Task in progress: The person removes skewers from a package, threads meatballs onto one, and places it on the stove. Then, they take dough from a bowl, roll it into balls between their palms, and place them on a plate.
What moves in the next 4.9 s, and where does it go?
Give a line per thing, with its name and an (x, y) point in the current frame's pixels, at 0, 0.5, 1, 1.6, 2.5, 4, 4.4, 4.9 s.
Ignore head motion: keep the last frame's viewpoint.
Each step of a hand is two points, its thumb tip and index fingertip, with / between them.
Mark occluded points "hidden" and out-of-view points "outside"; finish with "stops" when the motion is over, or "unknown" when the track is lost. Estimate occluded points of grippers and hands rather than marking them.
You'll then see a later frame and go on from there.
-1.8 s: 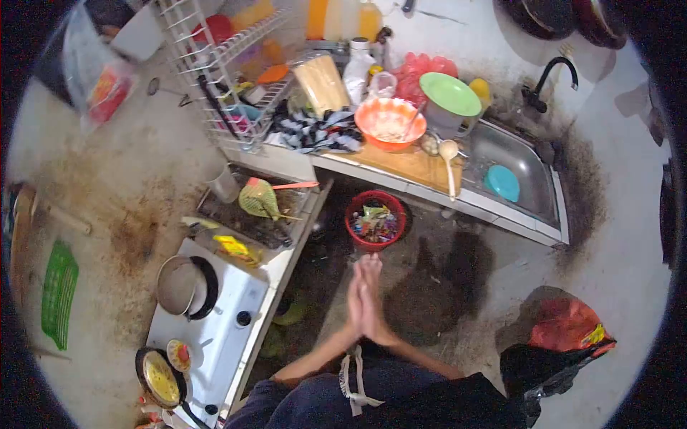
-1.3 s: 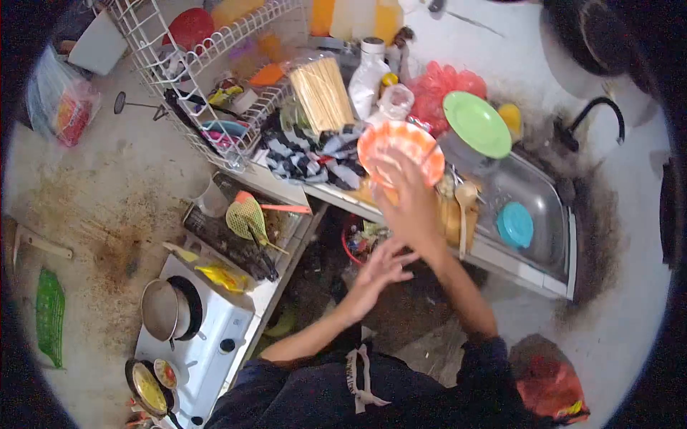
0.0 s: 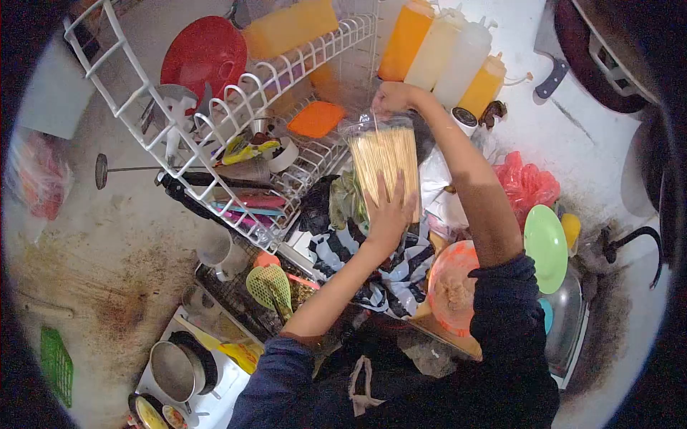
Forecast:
bamboo skewer: (376, 124) (423, 71) (597, 289) (534, 335) (522, 326) (531, 341) (531, 336) (531, 335)
left hand: (405, 212)/(415, 193) (415, 205)/(410, 182) (580, 302)/(581, 289) (490, 358)/(486, 336) (489, 351)/(488, 330) (501, 353)/(497, 340) (500, 353)/(504, 333) (502, 358)/(508, 336)
right hand: (380, 115)/(378, 119) (474, 13)/(472, 15) (648, 261)/(638, 247) (543, 346)/(540, 335) (533, 339)/(526, 330) (535, 357)/(535, 346) (535, 352)/(535, 340) (535, 351)/(535, 338)

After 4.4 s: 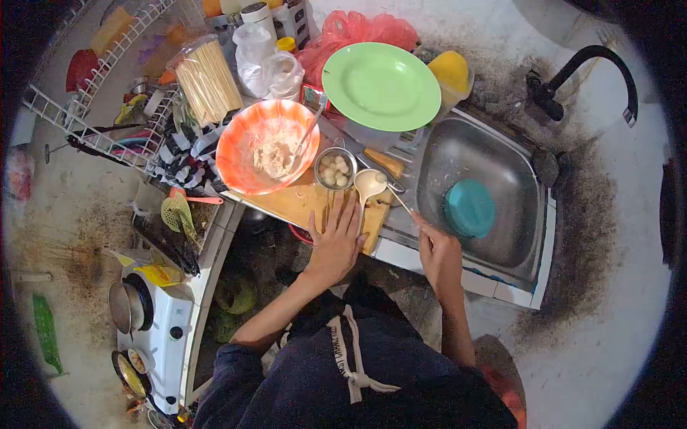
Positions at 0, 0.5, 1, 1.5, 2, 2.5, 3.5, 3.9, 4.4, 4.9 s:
bamboo skewer: (406, 208) (403, 204) (397, 200) (395, 198) (389, 191) (384, 184) (390, 202) (390, 200) (388, 195) (383, 190)
small pale meatball: (380, 178) (378, 175) (376, 173) (370, 170) (365, 168) (363, 161) (371, 177) stops
left hand: (363, 236)/(356, 204) (370, 243)/(365, 209) (369, 243)/(366, 207) (370, 243)/(364, 207) (370, 243)/(366, 208) (370, 245)/(365, 208) (373, 257)/(367, 215) (372, 260)/(368, 215) unknown
right hand: (423, 234)/(416, 214) (420, 231)/(413, 210) (415, 231)/(409, 207) (410, 224)/(403, 203) (402, 215)/(395, 193) (396, 202)/(389, 184) (399, 214)/(394, 199) (398, 222)/(397, 201) (394, 217)/(391, 193) (388, 211)/(384, 188)

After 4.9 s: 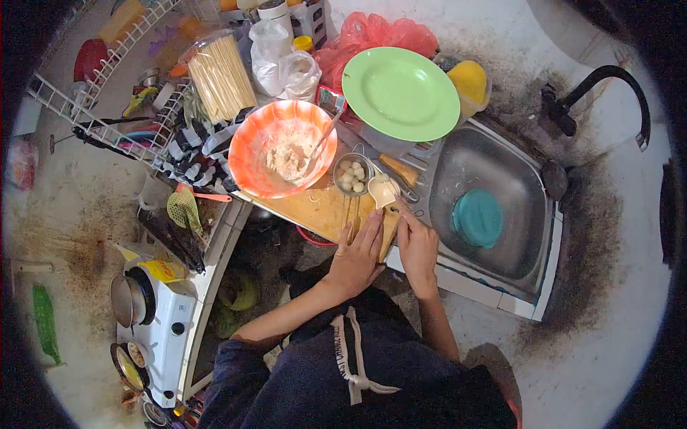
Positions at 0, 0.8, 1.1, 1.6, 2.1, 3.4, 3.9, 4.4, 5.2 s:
bamboo skewer: (398, 198) (400, 202) (392, 201) (385, 196) (381, 193) (361, 179) (426, 201) (431, 200) (422, 198)
small pale meatball: (388, 187) (392, 192) (388, 194) (390, 197) (388, 196) hidden (410, 195) (422, 196) (411, 193)
small pale meatball: hidden hidden hidden hidden hidden hidden (381, 182) (399, 184) (394, 184)
left hand: (382, 268)/(381, 225) (385, 268)/(382, 223) (384, 268)/(383, 224) (367, 246)/(342, 208) (367, 244)/(346, 208) (368, 244)/(354, 208) (370, 244)/(357, 208) (372, 245)/(378, 218) (374, 246)/(380, 218)
right hand: (402, 220)/(400, 197) (403, 212)/(401, 197) (413, 224)/(415, 213) (416, 216)/(408, 203) (410, 210)/(403, 198) (382, 184)/(382, 181) (443, 217)/(438, 208) (454, 215)/(453, 210) (448, 215)/(449, 218)

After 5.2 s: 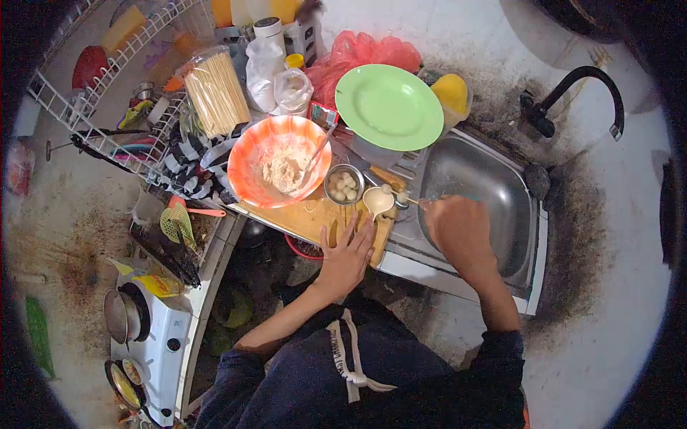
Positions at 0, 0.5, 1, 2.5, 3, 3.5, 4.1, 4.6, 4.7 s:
bamboo skewer: (412, 202) (412, 198) (409, 195) (414, 215) (411, 210) (404, 203) (396, 203) (374, 197) (373, 197)
small pale meatball: (403, 197) (401, 195) (397, 191) (404, 205) (399, 200) (390, 194) (389, 200) (373, 196) (372, 196)
small pale meatball: (386, 190) (389, 190) (386, 187) (395, 193) (390, 189) (382, 187) (379, 197) (363, 195) (361, 195)
right hand: (437, 216)/(439, 218) (431, 210)/(434, 212) (427, 204)/(432, 205) (429, 234)/(423, 218) (427, 229)/(420, 214) (421, 218)/(413, 204) (416, 210)/(414, 206) (401, 208)/(395, 202) (399, 205)/(396, 200)

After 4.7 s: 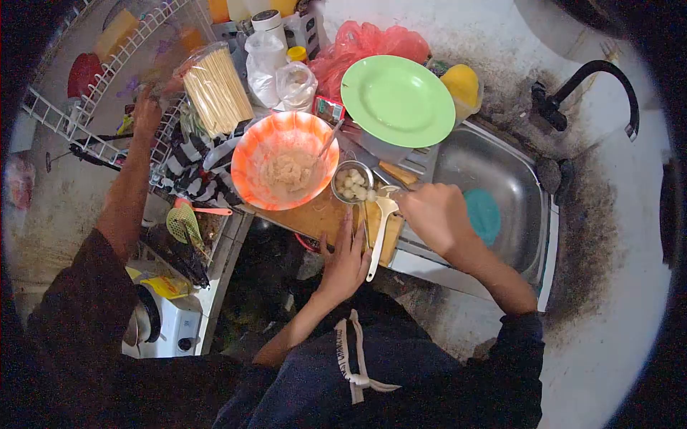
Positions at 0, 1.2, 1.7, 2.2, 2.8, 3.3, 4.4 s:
bamboo skewer: (383, 197) (435, 213) (429, 206) (427, 213) (422, 213) stops
small pale meatball: (382, 196) (425, 206) (418, 200) (416, 204) (411, 204) (404, 201) (412, 199)
small pale meatball: (371, 195) (416, 200) (407, 194) (407, 196) (402, 194) (396, 192) (406, 189)
small pale meatball: hidden (403, 192) (396, 188) (396, 188) (393, 187) (389, 185) (398, 181)
left hand: (368, 251)/(358, 223) (384, 256)/(380, 223) (387, 258)/(390, 228) stops
right hand: (410, 205)/(407, 200) (458, 233)/(453, 224) (453, 225)/(445, 217) (446, 232)/(442, 225) (439, 233)/(435, 218) (430, 230)/(425, 216) (435, 230)/(431, 217)

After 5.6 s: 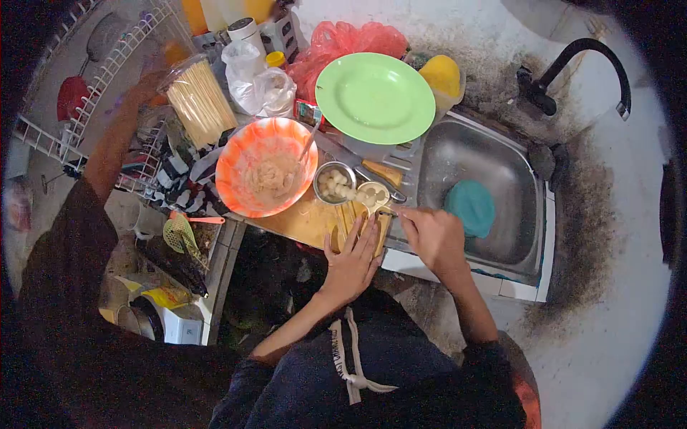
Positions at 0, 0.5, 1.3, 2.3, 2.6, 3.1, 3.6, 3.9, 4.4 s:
bamboo skewer: (382, 207) (377, 202) (357, 196) (406, 213) (402, 216) (395, 218) (404, 209) (349, 228) (190, 364)
small pale meatball: (370, 201) (373, 201) hidden (400, 207) (397, 206) (393, 210) (406, 200) (351, 211) (181, 361)
small pale meatball: (361, 196) (361, 197) (345, 193) (393, 196) (391, 196) (390, 197) (411, 186) (353, 195) (172, 351)
small pale meatball: (351, 193) (350, 194) (336, 190) (384, 186) (384, 185) (384, 184) (413, 170) (353, 172) (160, 340)
small pale meatball: hidden hidden hidden (378, 179) (378, 177) (380, 173) (417, 158) (353, 156) (151, 332)
right hand: (406, 219)/(399, 208) (399, 215)/(397, 207) (383, 208)/(383, 204) (422, 234)/(418, 230) (413, 236)/(409, 233) (401, 243)/(397, 239) (394, 237)/(391, 232) (344, 258)/(336, 254) (205, 388)/(201, 382)

